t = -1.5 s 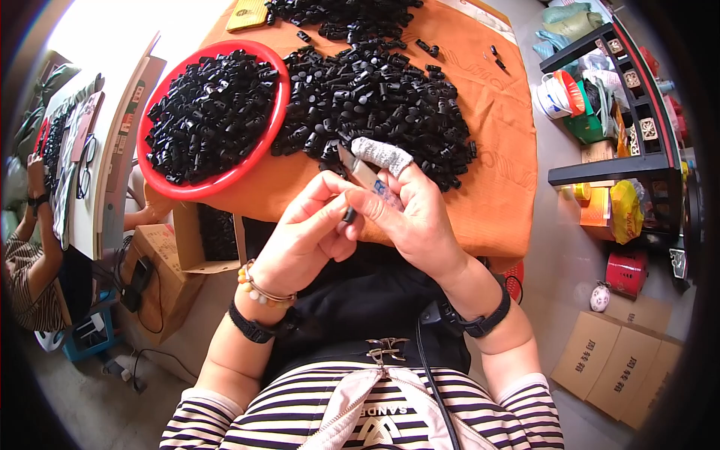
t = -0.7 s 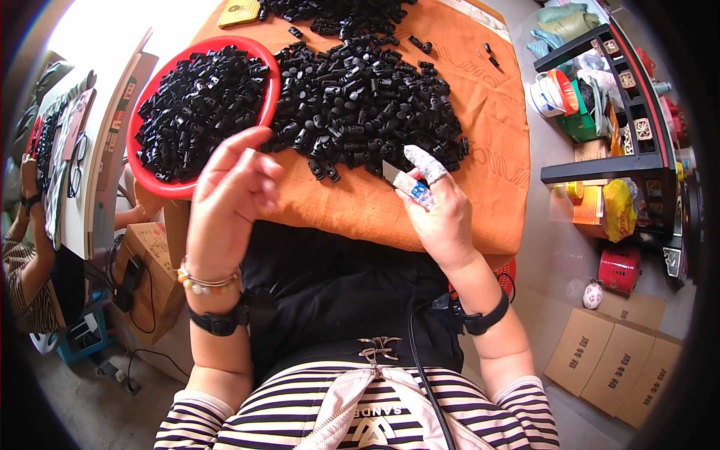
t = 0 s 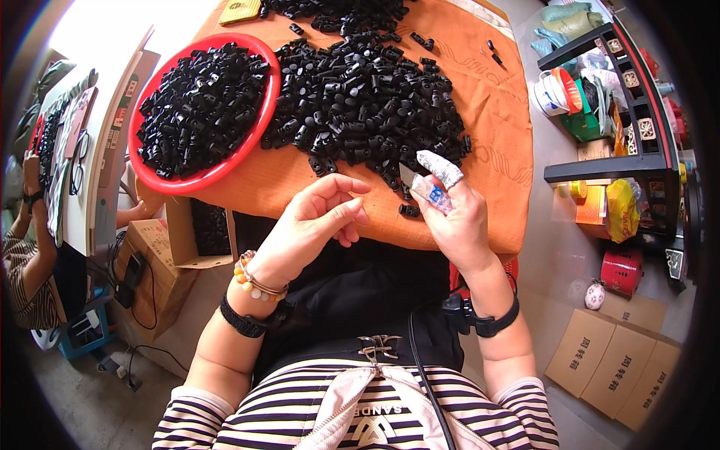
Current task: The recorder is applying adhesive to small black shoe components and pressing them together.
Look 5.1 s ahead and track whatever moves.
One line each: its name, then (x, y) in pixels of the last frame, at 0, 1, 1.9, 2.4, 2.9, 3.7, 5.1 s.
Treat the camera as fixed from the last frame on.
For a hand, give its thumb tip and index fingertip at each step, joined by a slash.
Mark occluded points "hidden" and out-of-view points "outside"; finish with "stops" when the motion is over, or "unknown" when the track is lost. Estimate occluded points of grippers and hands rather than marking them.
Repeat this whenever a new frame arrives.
small utility knife with taped handle: (425, 188) (394, 202) (374, 200) (368, 208) stops
small black plastic part: (409, 210) (370, 213) (347, 194) (347, 185) (344, 186) (339, 198) (336, 200)
left hand: (357, 202)/(367, 192) (359, 207)/(360, 209) (335, 185)/(354, 173) (332, 188)/(347, 170) (328, 193)/(342, 175) (324, 196)/(339, 178) (321, 196)/(344, 179)
right hand: (414, 190)/(425, 159) (379, 217)/(390, 149) (375, 208)/(369, 179) (370, 215)/(364, 180) (368, 219)/(362, 181) (371, 216)/(361, 186) (372, 220)/(364, 189)

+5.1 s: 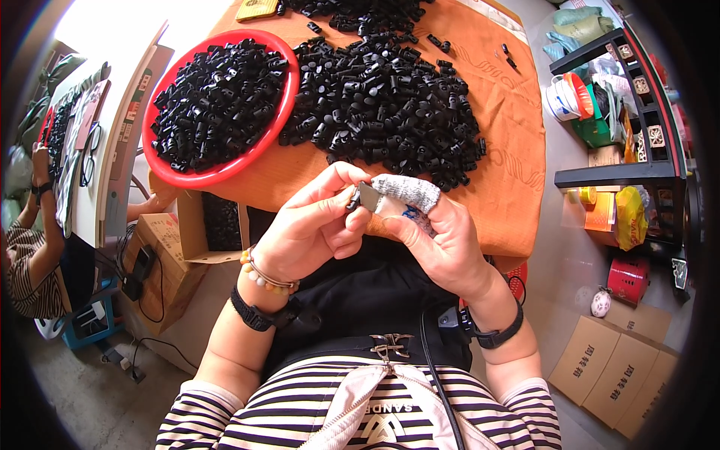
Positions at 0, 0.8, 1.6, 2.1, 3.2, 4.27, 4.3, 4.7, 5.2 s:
small utility knife with taped handle: (388, 206) (463, 164) (424, 197) (429, 190) (427, 190) (414, 184) (413, 184) (411, 202) (401, 215)
small black plastic part: (356, 198) (231, 121) hidden hidden hidden hidden hidden hidden hidden
small black plastic part: hidden (422, 190) hidden hidden (377, 193) (387, 199) (387, 199) (378, 192) (380, 191)
left hand: (342, 193)/(365, 177) (220, 130)/(231, 106) (363, 191)/(374, 183) (389, 203)/(398, 193) (366, 187)/(388, 169) (370, 199)/(396, 182) (371, 201)/(397, 181) (364, 200)/(382, 173) (366, 200)/(381, 175)
right hand: (391, 219)/(383, 188) (441, 172)/(460, 137) (431, 207)/(435, 159) (426, 196)/(435, 160) (413, 202)/(425, 164) (400, 198)/(402, 160) (401, 197)/(403, 160) (411, 215)/(411, 173) (400, 225)/(397, 185)

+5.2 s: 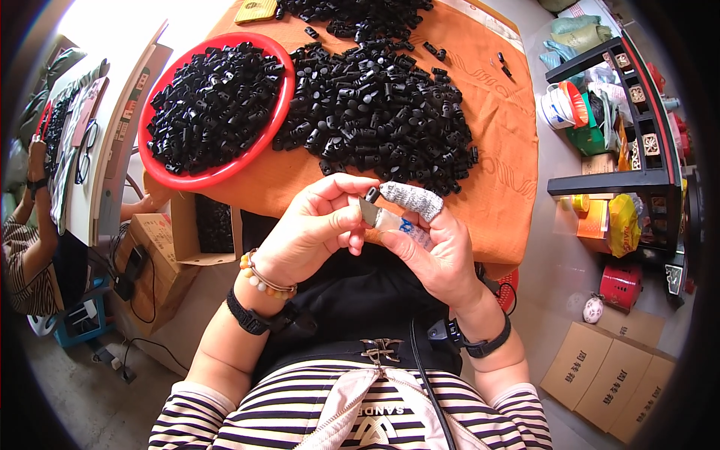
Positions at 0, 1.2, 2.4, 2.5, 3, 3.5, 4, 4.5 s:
small utility knife with taped handle: (390, 222) (387, 224) (389, 221) (393, 215) (391, 178) (404, 179) (384, 220) (383, 221)
right hand: (389, 232)/(387, 192) (387, 237)/(383, 195) (389, 235)/(381, 201) (394, 228)/(385, 198) (381, 194)/(388, 153) (404, 193)/(402, 161) (383, 231)/(378, 190) (382, 232)/(376, 193)

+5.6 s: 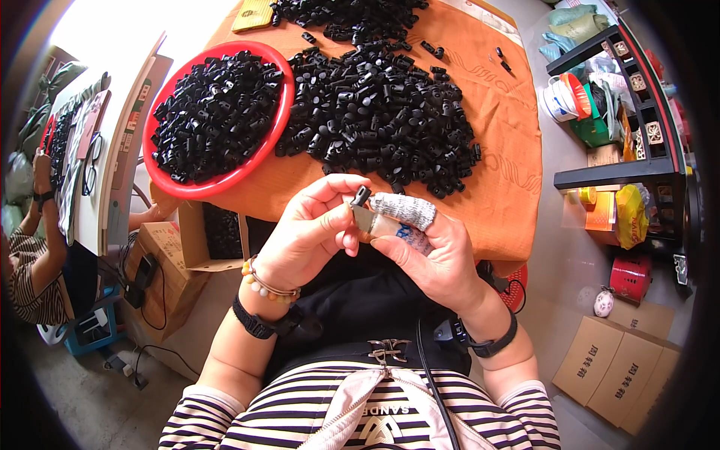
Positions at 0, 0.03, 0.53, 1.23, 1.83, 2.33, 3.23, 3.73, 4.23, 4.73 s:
small utility knife with taped handle: (384, 226) (383, 226) (398, 212) (440, 181) (447, 192) (436, 195) (432, 209) (415, 204) (419, 198) (410, 204)
small black plastic part: (360, 199) (360, 199) (361, 202) (272, 135) hidden hidden hidden hidden hidden hidden
left hand: (345, 203)/(363, 178) (345, 202)/(363, 178) (345, 211)/(364, 183) (262, 139)/(273, 122) (283, 156)/(297, 132) (360, 197)/(371, 189) (376, 209)/(386, 206) (373, 208)/(394, 199) (362, 204)/(386, 191) (370, 206)/(389, 198)
right hand: (380, 243)/(379, 205) (381, 243)/(379, 205) (391, 229)/(391, 194) (424, 191)/(433, 150) (440, 201)/(453, 164) (434, 197)/(442, 165) (425, 215)/(432, 170) (399, 221)/(407, 165) (402, 212)/(408, 165) (393, 222)/(392, 175)

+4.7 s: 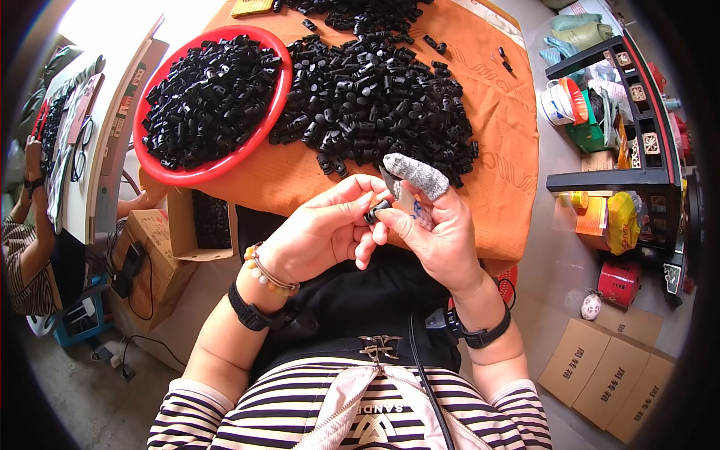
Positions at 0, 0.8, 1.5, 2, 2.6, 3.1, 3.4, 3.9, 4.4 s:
small utility knife with taped handle: (407, 198) (401, 204) (388, 216) (386, 218) (388, 220) (386, 220) (389, 215) (385, 221) (390, 214)
small black plastic part: (377, 211) (364, 194) (364, 191) (363, 192) stops
left hand: (366, 199)/(385, 191) (348, 186)/(376, 176) (344, 176)/(373, 174) (345, 180)/(373, 176) stops
right hand: (389, 216)/(389, 168) (399, 219)/(396, 178) (387, 225)/(384, 190) stops

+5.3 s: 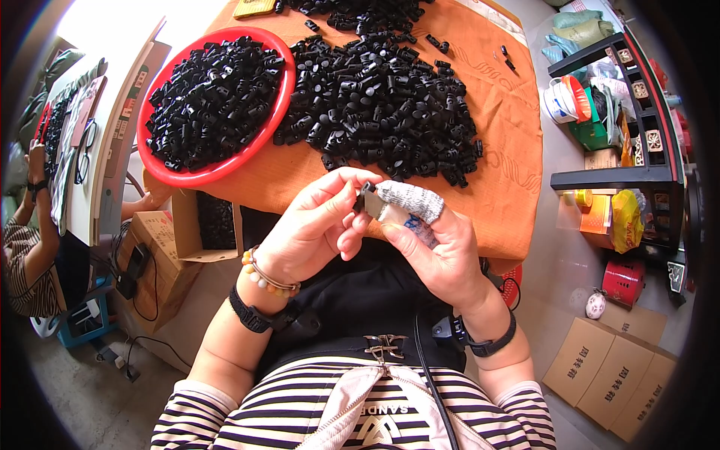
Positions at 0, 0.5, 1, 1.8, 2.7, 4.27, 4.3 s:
small utility knife with taped handle: (394, 214) (407, 188) (405, 170) (437, 180) (407, 192) (382, 220) (382, 220)
small black plastic part: hidden hidden hidden (399, 187) hidden (361, 198) (361, 198)
left hand: (347, 178)/(374, 175) (348, 185)/(379, 180) (346, 182)/(384, 181) (179, 127)/(184, 102) (362, 192)/(365, 194) (347, 182)/(358, 188) (347, 182)/(357, 189)
right hand: (390, 228)/(387, 193) (401, 202)/(409, 151) (398, 183)/(403, 145) (427, 189)/(432, 160) (403, 200)/(415, 158) (376, 232)/(379, 196) (375, 232)/(378, 197)

